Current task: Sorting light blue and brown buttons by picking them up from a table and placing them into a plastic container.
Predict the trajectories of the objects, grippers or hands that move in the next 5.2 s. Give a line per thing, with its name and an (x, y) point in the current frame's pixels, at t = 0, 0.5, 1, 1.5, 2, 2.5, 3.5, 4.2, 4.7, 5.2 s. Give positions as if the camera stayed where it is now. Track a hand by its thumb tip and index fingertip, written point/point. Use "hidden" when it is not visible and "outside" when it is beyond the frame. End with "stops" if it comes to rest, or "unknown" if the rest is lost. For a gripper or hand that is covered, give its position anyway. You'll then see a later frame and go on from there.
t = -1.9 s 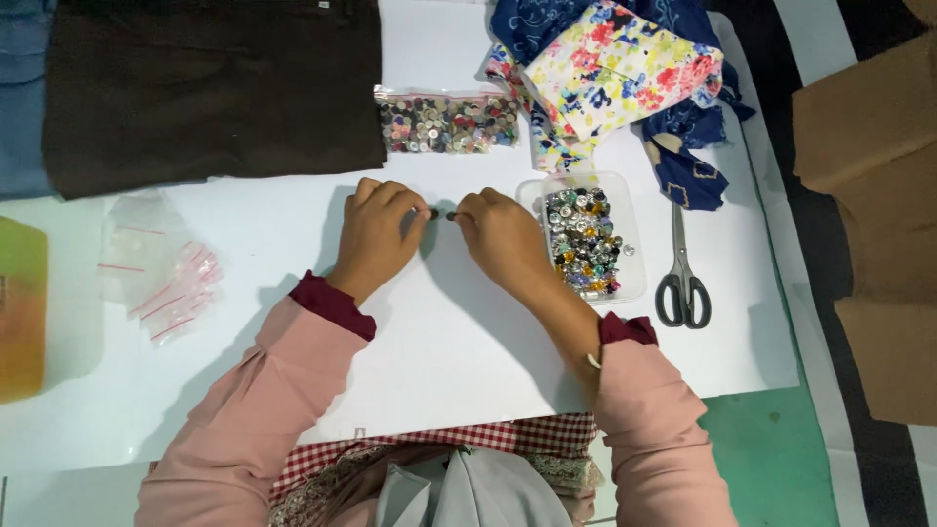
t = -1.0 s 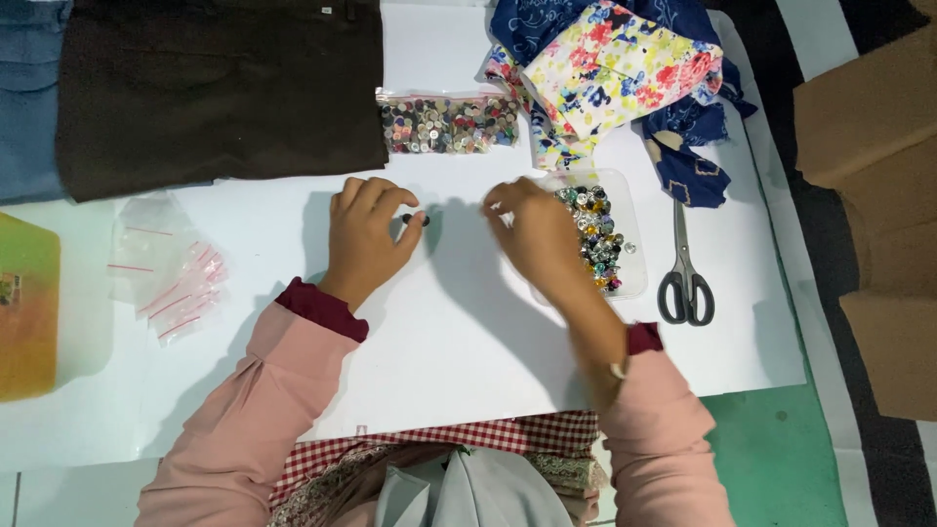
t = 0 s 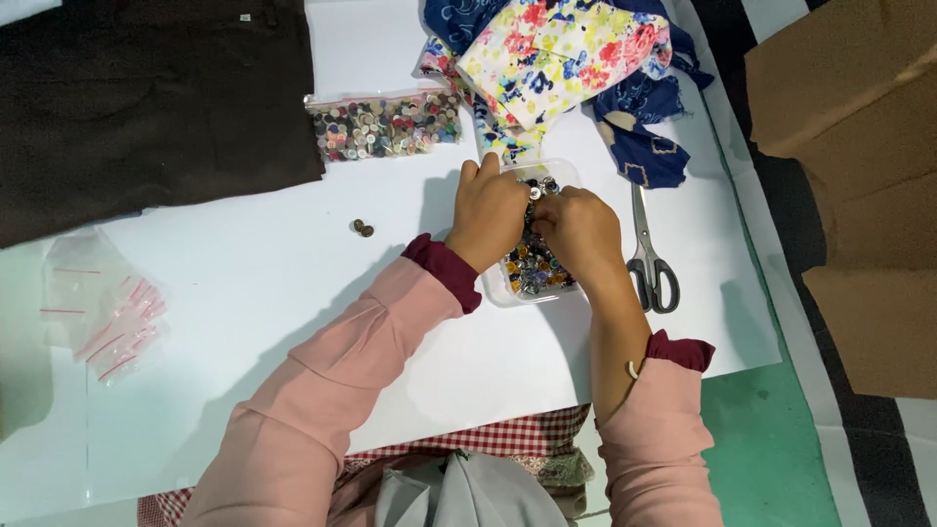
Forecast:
round brown button: hidden hidden (445, 213) (346, 238) (355, 235) stops
left hand: (516, 200)/(515, 211) (528, 203)/(521, 204) (437, 219)/(434, 219) (341, 241)/(336, 243) (344, 241)/(339, 243) (365, 234)/(356, 232) (508, 204)/(505, 216) (516, 202)/(512, 203) (492, 227)/(492, 223) (520, 214)/(521, 209)
right hand: (542, 225)/(539, 217) (546, 219)/(539, 211) (539, 202)/(534, 195) (388, 243)/(378, 234) (382, 234)/(373, 226) (477, 206)/(467, 194) (533, 220)/(523, 207) (546, 200)/(545, 190) (536, 206)/(542, 185) (533, 211)/(536, 188)

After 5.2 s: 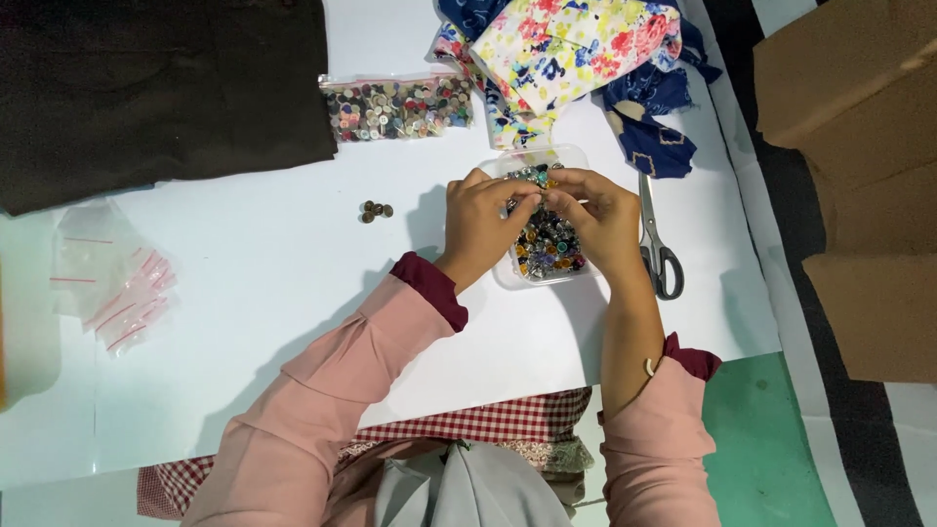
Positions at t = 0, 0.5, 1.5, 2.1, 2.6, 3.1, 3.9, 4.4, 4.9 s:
round brown button: hidden hidden (341, 240) (358, 234) (363, 224) (367, 225) stops
left hand: (535, 197)/(536, 193) (505, 204)/(515, 194) (335, 244)/(338, 236) (353, 238)/(355, 230) (358, 231)/(355, 220) (449, 245)/(450, 228) (542, 238)/(545, 224) (548, 217)/(557, 201) (539, 226)/(550, 213)
right hand: (547, 195)/(551, 173) (542, 214)/(540, 206) (526, 210)/(517, 202) (490, 191)/(488, 185) (393, 229)/(390, 227) (509, 207)/(502, 198) (592, 222)/(584, 213) (580, 204)/(577, 203) (584, 204)/(584, 200)

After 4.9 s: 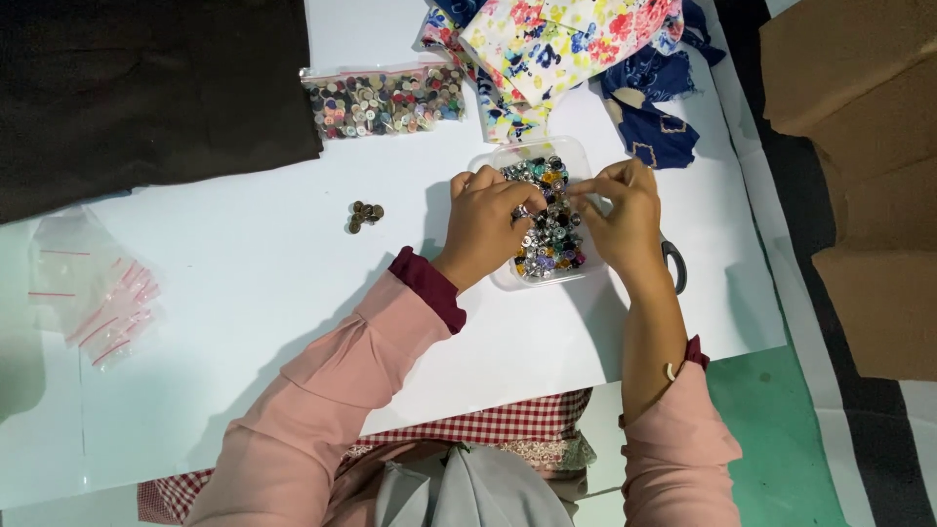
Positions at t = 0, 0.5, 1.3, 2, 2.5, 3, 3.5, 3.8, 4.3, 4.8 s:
left hand: (527, 222)/(538, 209) (514, 214)/(537, 203) (499, 201)/(506, 191) (506, 194)/(511, 177) (513, 194)/(519, 182) (522, 172)/(526, 171) (347, 219)/(358, 205) (342, 236)/(349, 226) (338, 237)/(336, 222) (75, 272)/(50, 238)
right hand: (574, 197)/(574, 194) (566, 189)/(567, 181) (562, 183)/(567, 184) (562, 184)/(567, 185) (561, 184)/(566, 184) (563, 184)/(569, 182) (493, 196)/(491, 197) (394, 230)/(389, 228) (377, 220)/(378, 217) (186, 272)/(176, 268)

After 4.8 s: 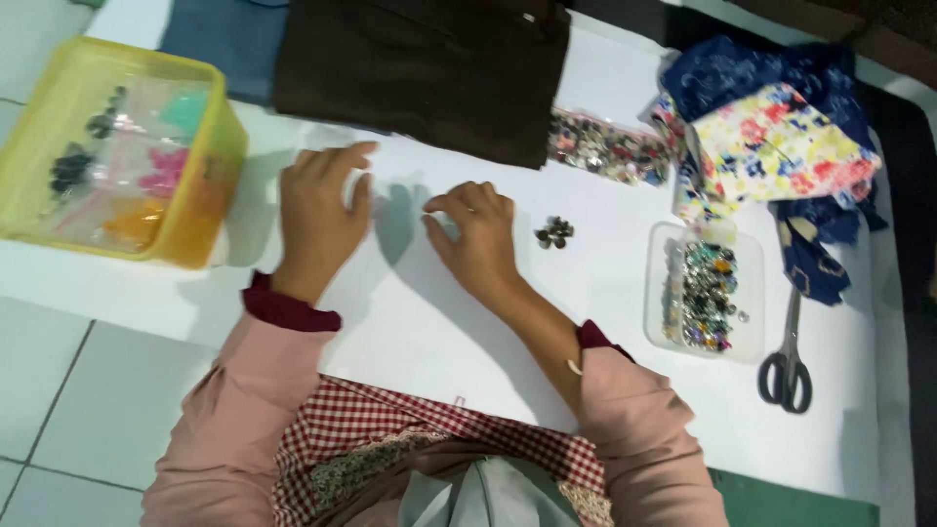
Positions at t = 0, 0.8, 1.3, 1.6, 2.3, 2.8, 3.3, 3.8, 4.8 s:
small clear zip bag: hidden hidden (453, 182) (540, 175) (538, 200) (553, 208) (535, 200) (528, 193) (540, 207)
left hand: (363, 182)/(378, 150) (275, 175)/(296, 140) (449, 187)/(451, 147) (539, 174)/(537, 161) (526, 199)/(524, 199) (570, 230)/(562, 172) (549, 208)/(547, 178) (550, 201)/(540, 164) (561, 225)/(556, 185)
right hand: (432, 218)/(430, 212) (329, 180)/(311, 168) (471, 177)/(465, 140) (567, 171)/(569, 132) (552, 194)/(551, 191) (567, 208)/(555, 194) (584, 194)/(585, 181) (553, 244)/(541, 235) (573, 202)/(569, 182)

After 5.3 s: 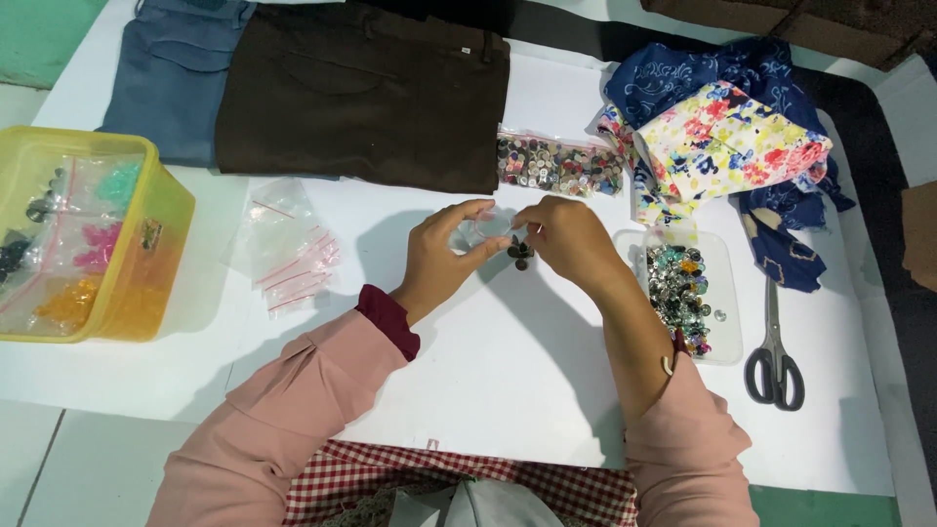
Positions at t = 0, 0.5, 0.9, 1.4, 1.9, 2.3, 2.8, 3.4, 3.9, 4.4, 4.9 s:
left hand: (506, 243)/(492, 204) (507, 244)/(492, 206) (508, 247)/(493, 207) (511, 245)/(495, 209) (507, 243)/(492, 203) (506, 241)/(491, 203) (509, 241)/(493, 204) (505, 235)/(488, 201) (493, 218)/(478, 191) (503, 230)/(488, 202) (502, 236)/(491, 214)
right hand: (533, 236)/(519, 222) (526, 242)/(516, 238) (537, 220)/(528, 207) (525, 214)/(514, 198) (535, 257)/(514, 237) (542, 253)/(534, 245) (538, 238)/(535, 224) (524, 212)/(516, 199) (513, 262)/(506, 249) (521, 223)/(516, 215) (490, 220)/(490, 206)

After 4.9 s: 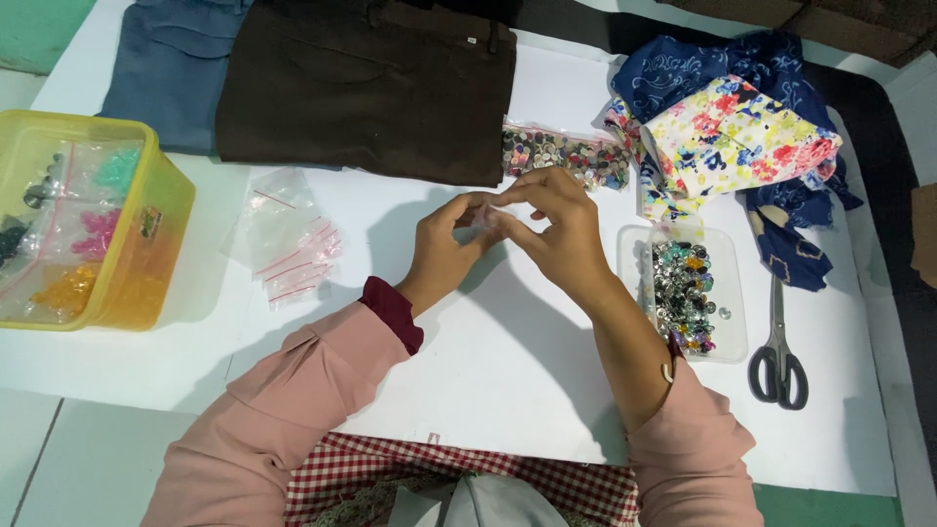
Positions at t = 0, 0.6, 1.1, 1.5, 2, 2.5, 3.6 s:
small clear zip bag: (483, 222) (487, 233) (448, 247) (305, 237) outside outside hidden
left hand: (506, 229)/(495, 207) (464, 192)/(480, 200) (445, 215)/(441, 223) (322, 260)/(313, 254) outside outside (540, 281)/(538, 272)
right hand: (495, 212)/(495, 199) (501, 223)/(502, 205) (457, 225)/(455, 206) (317, 205)/(313, 172) (41, 266)/(4, 280) (45, 293)/(34, 311) (646, 261)/(628, 248)

